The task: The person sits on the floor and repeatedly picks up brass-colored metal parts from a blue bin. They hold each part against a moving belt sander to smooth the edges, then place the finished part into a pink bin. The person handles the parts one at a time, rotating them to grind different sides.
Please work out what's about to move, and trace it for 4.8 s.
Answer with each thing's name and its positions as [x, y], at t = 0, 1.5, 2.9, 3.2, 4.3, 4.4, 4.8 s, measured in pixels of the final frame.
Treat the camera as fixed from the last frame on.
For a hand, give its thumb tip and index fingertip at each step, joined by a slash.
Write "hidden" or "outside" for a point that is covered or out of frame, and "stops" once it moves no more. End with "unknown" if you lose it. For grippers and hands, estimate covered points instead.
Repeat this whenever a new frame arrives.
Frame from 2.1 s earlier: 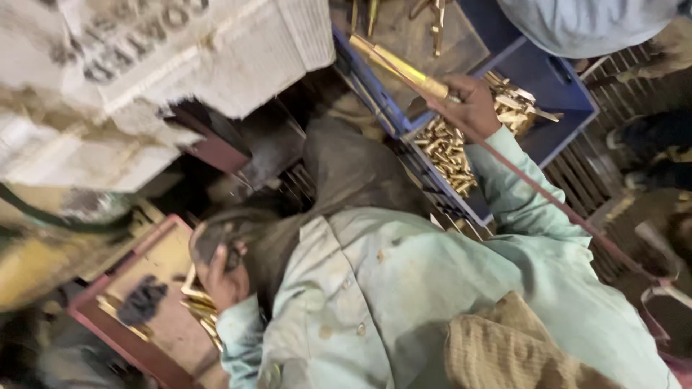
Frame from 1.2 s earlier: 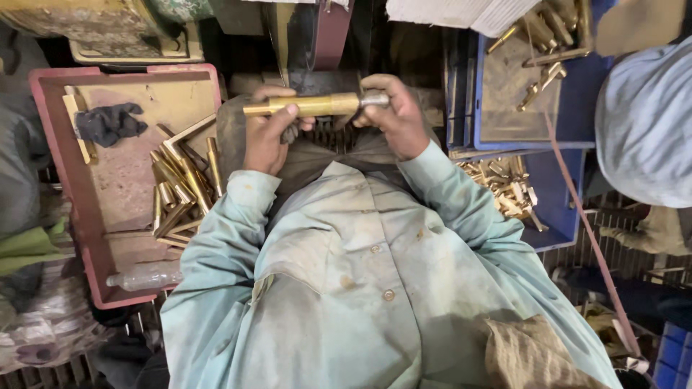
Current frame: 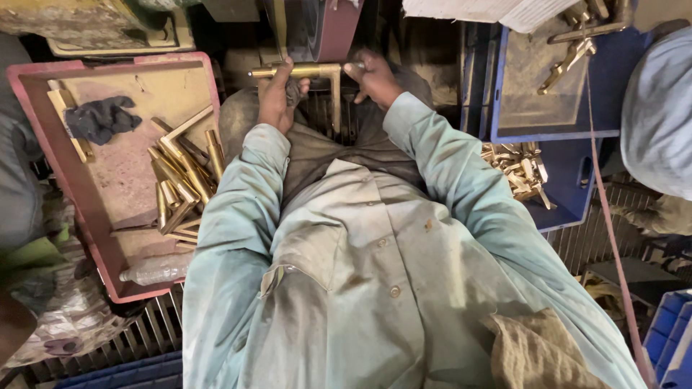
L-shaped brass part: [303, 71] [320, 92] [297, 70] [299, 64] stops
short steel tube holder: [355, 67] [389, 96] [348, 64] [355, 60] stops
small dark rag: [293, 94] [301, 117] [289, 93] stops
left hand: [289, 60]/[288, 61] [304, 87]/[299, 75] [285, 63]/[282, 66] [288, 64]/[282, 55] [287, 60]/[281, 48] [290, 60]/[283, 50] [290, 60]/[288, 56]
right hand: [346, 65]/[346, 65] [377, 105]/[387, 89] [342, 63]/[343, 57] [349, 67]/[351, 56] [347, 62]/[354, 48] [347, 62]/[350, 51] [346, 54]/[346, 56]

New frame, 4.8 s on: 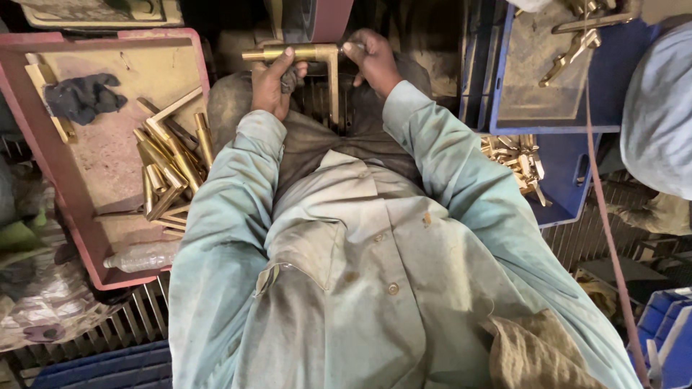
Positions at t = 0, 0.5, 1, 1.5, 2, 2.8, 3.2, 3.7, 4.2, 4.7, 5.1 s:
L-shaped brass part: [299, 53] [297, 57] [296, 55] [290, 54] [288, 60] [291, 60] [292, 48] [293, 52] [294, 56] [293, 61] [295, 49]
short steel tube holder: [354, 48] [346, 54] [353, 50] [346, 49] [339, 52] [340, 55] [356, 44] [352, 51] [351, 52] [347, 52] [355, 48]
small dark rag: [289, 80] [292, 81] [285, 82] [278, 83] [277, 88] [285, 85] [280, 78] [281, 79] [287, 83] [284, 87] [285, 79]
left hand: [289, 49]/[287, 46] [288, 45]/[279, 49] [287, 52]/[288, 49] [282, 60]/[271, 42] [278, 58]/[275, 54] [282, 49]/[284, 55] [280, 46]/[273, 34] [280, 49]/[275, 39] [283, 50]/[284, 51] [279, 51]/[275, 54] [289, 47]/[291, 43]

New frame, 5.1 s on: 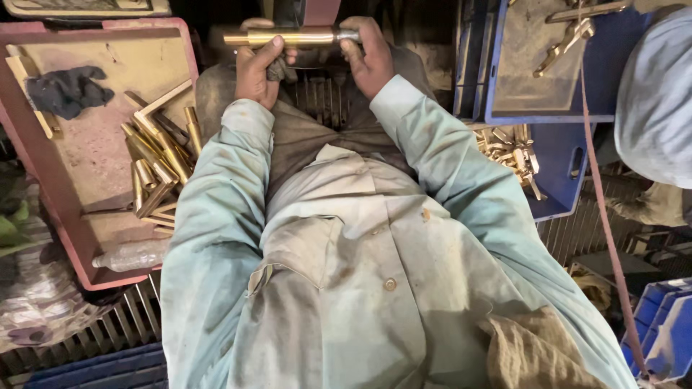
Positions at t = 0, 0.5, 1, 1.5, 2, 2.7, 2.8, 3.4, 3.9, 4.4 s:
L-shaped brass part: [287, 38] [284, 45] [286, 35] [282, 53] [276, 46] [309, 44] [305, 37] [294, 43] [287, 42] [285, 41]
short steel tube holder: [348, 36] [333, 41] [352, 32] [354, 122] [362, 111] [379, 52] [371, 42] [353, 37] [346, 37] [335, 37]
small dark rag: [277, 69] [276, 73] [278, 67] [261, 73] [256, 72] [290, 73] [287, 66] [286, 70] [278, 70] [276, 70]
left hand: [280, 35]/[282, 31] [274, 36]/[277, 43] [281, 34]/[272, 28] [253, 24]/[262, 6] [245, 23]/[248, 2] [290, 31]/[291, 32] [287, 28]/[288, 27] [279, 35]/[276, 37] [267, 35]/[271, 33] [259, 28]/[267, 36]
right hand: [343, 41]/[343, 27] [333, 32]/[336, 38] [346, 35]/[349, 24] [348, 136]/[356, 105] [372, 121]/[355, 95] [367, 54]/[367, 46] [360, 44]/[360, 35] [342, 37]/[345, 35] [340, 38]/[341, 28] [333, 24]/[340, 34]

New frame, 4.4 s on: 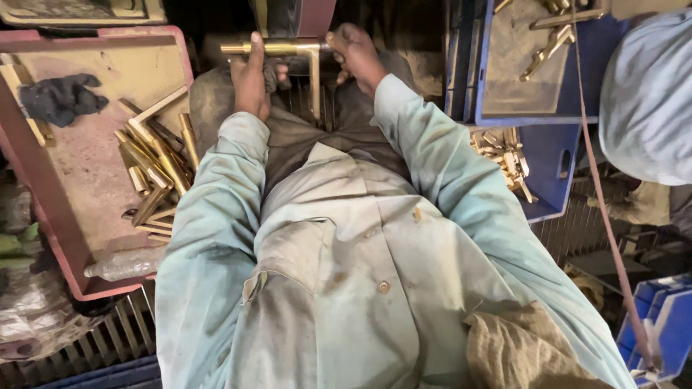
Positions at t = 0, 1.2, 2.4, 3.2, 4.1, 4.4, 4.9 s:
L-shaped brass part: [281, 49] [343, 71] [266, 98] [265, 76] hidden hidden hidden
short steel tube holder: [331, 45] [402, 123] [357, 168] [370, 155] [401, 108] [482, 80] [490, 93]
small dark rag: [271, 77] [311, 77] [332, 89] [346, 78] hidden hidden [314, 85]
wide blue plastic bin: [540, 49] [540, 49] [540, 49] [540, 49] [540, 49] [540, 49] [622, 14]
left hand: [256, 35]/[263, 43] [324, 19]/[339, 35] [266, 20]/[301, 35] [299, 19]/[321, 30] [267, 83]/[255, 77] [254, 81]/[247, 76] [305, 60]/[310, 58]
right hand: [329, 33]/[335, 43] [383, 129]/[372, 100] [334, 173]/[338, 140] [346, 147]/[350, 117] [394, 122]/[398, 106] [472, 75]/[485, 76] [487, 103]/[496, 92]

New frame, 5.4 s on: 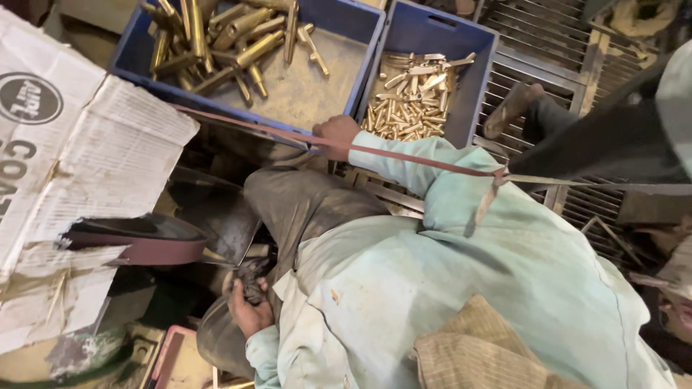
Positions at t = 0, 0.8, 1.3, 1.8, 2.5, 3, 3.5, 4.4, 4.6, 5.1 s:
L-shaped brass part: hidden hidden hidden hidden hidden hidden [240, 113] [238, 249] [233, 268] [213, 323]
short steel tube holder: hidden hidden hidden hidden hidden hidden hidden [261, 238] [253, 250] [257, 266]
small dark rag: [251, 283] [245, 276] [259, 269] [243, 291] [247, 290] [257, 286] [283, 327] [270, 296] [246, 312] [223, 338]
wide blue plastic bin: [259, 59] [314, 85] [284, 77] stops
left hand: [236, 281]/[231, 269] [241, 275]/[233, 260] [252, 269]/[249, 254] [236, 285]/[233, 273] [238, 285]/[236, 276] [247, 283]/[241, 273] [275, 326]/[258, 316] [262, 283]/[277, 261] [237, 303]/[261, 273] [190, 342]/[194, 323]
right hand: [322, 147]/[324, 139] [337, 144]/[346, 138] [327, 75]/[341, 59] [261, 124]/[264, 103] [261, 180]/[262, 158] [271, 173]/[267, 150] [271, 127]/[272, 124] [261, 261]/[246, 257] [253, 273]/[244, 274] [255, 284]/[238, 266]

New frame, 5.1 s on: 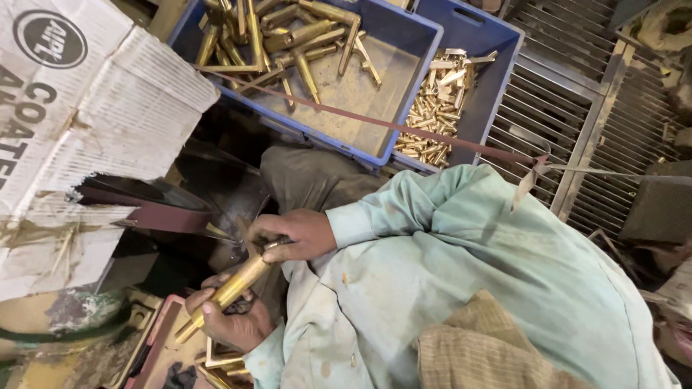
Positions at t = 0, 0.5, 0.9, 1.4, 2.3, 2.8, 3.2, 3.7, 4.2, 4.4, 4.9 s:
L-shaped brass part: [229, 292] [244, 285] [244, 292] [179, 334] [163, 300] [167, 297] [165, 300] [157, 313] [158, 342] [161, 322] [167, 306]
short steel tube holder: [275, 244] [251, 256] [232, 266] [208, 279] [180, 254] [184, 251] [182, 255] [181, 263] [197, 282] [190, 270] [187, 262]
small dark rag: [237, 307] [255, 297] [226, 325] [192, 357] [176, 318] [178, 314] [176, 318] [169, 332] [168, 368] [175, 341] [181, 320]
left hand: [207, 305]/[211, 290] [226, 291]/[226, 279] [234, 306]/[224, 298] [167, 349]/[158, 345] [145, 315]/[150, 308] [148, 311]/[154, 304] [145, 316]/[151, 308] [134, 327]/[136, 319] [139, 361]/[134, 355] [143, 336]/[144, 331] [150, 318]/[152, 313]
right hand: [271, 260]/[257, 243] [281, 280]/[259, 251] [268, 271]/[262, 257] [209, 290]/[195, 278] [177, 263]/[179, 257] [180, 261]/[184, 256] [177, 267]/[174, 260] [180, 273]/[175, 263] [199, 297]/[189, 281] [195, 280]/[189, 271] [186, 270]/[184, 265]

